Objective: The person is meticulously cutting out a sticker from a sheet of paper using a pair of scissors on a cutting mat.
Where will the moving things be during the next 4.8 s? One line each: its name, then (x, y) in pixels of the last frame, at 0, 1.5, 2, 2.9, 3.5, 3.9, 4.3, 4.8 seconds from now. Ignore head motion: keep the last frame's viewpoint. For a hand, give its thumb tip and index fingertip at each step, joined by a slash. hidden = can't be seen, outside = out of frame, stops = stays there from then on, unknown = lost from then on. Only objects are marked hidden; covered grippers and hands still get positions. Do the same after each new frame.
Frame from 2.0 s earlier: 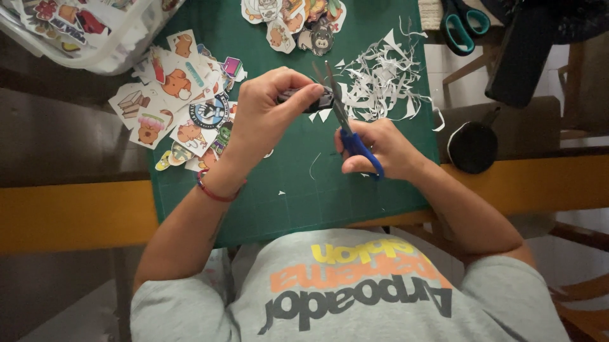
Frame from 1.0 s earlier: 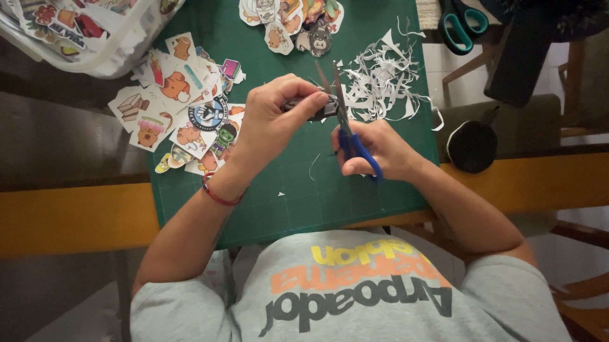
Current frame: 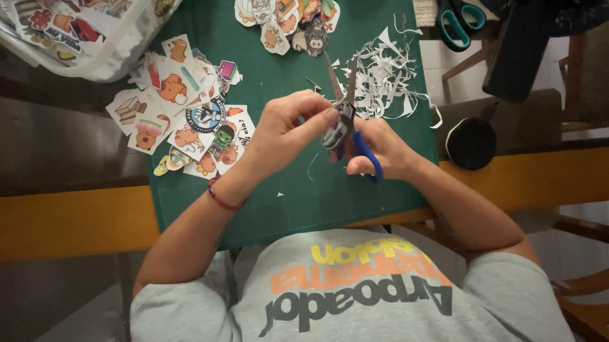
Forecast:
dark car sticker: (338, 128) (323, 111) (324, 101) (310, 83) (312, 86) (310, 83) (310, 83) (314, 88)
left hand: (332, 112)/(333, 120) (321, 97)/(325, 106) (331, 115)/(329, 111) (307, 86)/(308, 105) (310, 88)/(308, 106) (310, 85)/(304, 107) (309, 85)/(303, 109) (312, 89)/(310, 108)
right hand: (343, 175)/(340, 151) (345, 170)/(337, 146) (345, 163)/(340, 140) (340, 170)/(333, 145) stops

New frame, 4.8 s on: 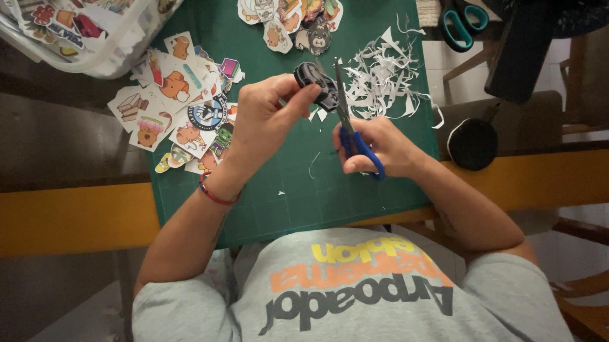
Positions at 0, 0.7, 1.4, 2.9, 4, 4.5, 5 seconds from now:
blue-handled scissors: (346, 127) (350, 123) (350, 124) (349, 126) (353, 123) (352, 119) (409, 90)
dark car sticker: (317, 86) (321, 89) (318, 86) (320, 93) (321, 96) (326, 99) (247, 47)
left hand: (315, 87)/(313, 106) (319, 93)/(315, 110) (315, 89)/(315, 105) (317, 93)/(309, 114) (318, 98)/(309, 118) (323, 100)/(310, 120) (245, 49)/(255, 61)
right hand: (342, 171)/(335, 147) (344, 167)/(336, 145) (343, 167)/(339, 145) (340, 169)/(340, 149) (343, 162)/(348, 147) (349, 166)/(337, 139) (433, 118)/(373, 117)

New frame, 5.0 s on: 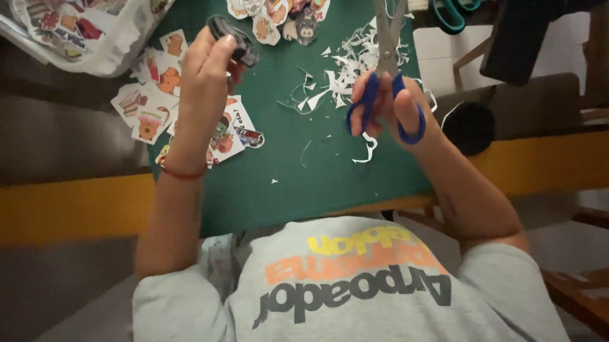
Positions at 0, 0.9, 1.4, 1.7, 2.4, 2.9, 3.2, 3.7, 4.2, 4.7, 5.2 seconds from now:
blue-handled scissors: (386, 76) (368, 82) (355, 85) (352, 88) (353, 98) (346, 97) (340, 105) (334, 109) stops
dark car sticker: (233, 41) hidden hidden hidden hidden (262, 13) stops
red and yellow sticker: (152, 66) hidden hidden hidden hidden (306, 60) (306, 60) (312, 74) stops
left hand: (230, 43)/(242, 54) (144, 79)/(149, 79) (141, 89)/(135, 83) (152, 75)/(128, 75) (202, 61)/(196, 63) (298, 52)/(297, 50) (303, 52)/(295, 34) (309, 65)/(303, 43) (310, 67)/(305, 45) (312, 67)/(306, 50) (310, 67)/(306, 52)
right hand: (407, 101)/(356, 105) (377, 112)/(344, 108) (358, 114)/(337, 107) (352, 120)/(334, 112) (348, 126)/(334, 117) (336, 124)/(335, 120) (331, 137)/(333, 127) (325, 147)/(328, 128) stops

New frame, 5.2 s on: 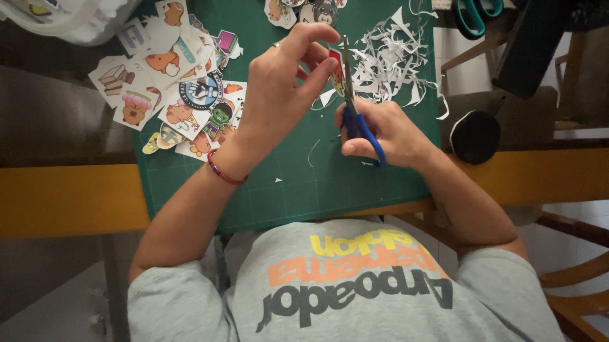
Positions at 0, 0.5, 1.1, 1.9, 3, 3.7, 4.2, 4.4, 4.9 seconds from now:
blue-handled scissors: (350, 108) (352, 108) (353, 108) (354, 107) (357, 103) (360, 100) (352, 106) stops
red and yellow sticker: (336, 71) (337, 70) (336, 69) (341, 75) (351, 75) (331, 59) (337, 70) stops
left hand: (335, 60)/(334, 43) (336, 61)/(334, 41) (336, 60)/(331, 40) (341, 67)/(330, 46) (348, 69)/(342, 70) (329, 54)/(337, 61) (334, 71)/(327, 84) (336, 74)/(323, 88) (337, 76)/(324, 90)
right hand: (341, 150)/(340, 128) (345, 150)/(340, 130) (341, 149)/(345, 131) (342, 147)/(344, 130) (344, 142)/(349, 125) (344, 136)/(349, 121) (339, 148)/(344, 125) stops

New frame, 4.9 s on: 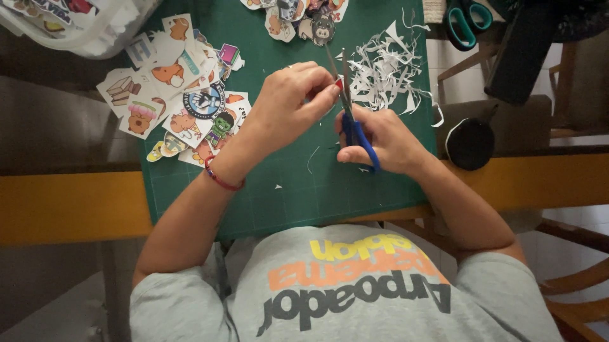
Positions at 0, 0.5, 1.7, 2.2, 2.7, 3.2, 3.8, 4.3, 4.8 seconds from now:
blue-handled scissors: (349, 116) (350, 117) (384, 96) (393, 94) (351, 116) stops
red and yellow sticker: (338, 85) (338, 86) hidden (359, 94) (335, 67) (338, 70) (337, 69) (338, 65) (340, 70)
left hand: (335, 87)/(323, 101) (335, 88)/(328, 100) (352, 119)/(341, 115) (359, 106)/(355, 108) (340, 79)/(328, 93) (342, 82)/(330, 94) (343, 80)/(335, 90) stops
right hand: (337, 158)/(340, 135) (335, 157)/(340, 135) (354, 113)/(357, 114) (362, 110)/(363, 111) (340, 156)/(335, 133) stops

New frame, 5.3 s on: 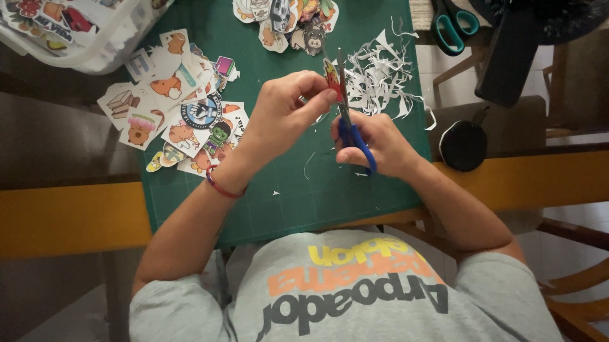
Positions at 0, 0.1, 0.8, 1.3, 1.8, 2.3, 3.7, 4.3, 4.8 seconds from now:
red and yellow sticker: (333, 81) (333, 81) (337, 91) (337, 91) (335, 89) (337, 95) (339, 97) (336, 98) (333, 103)

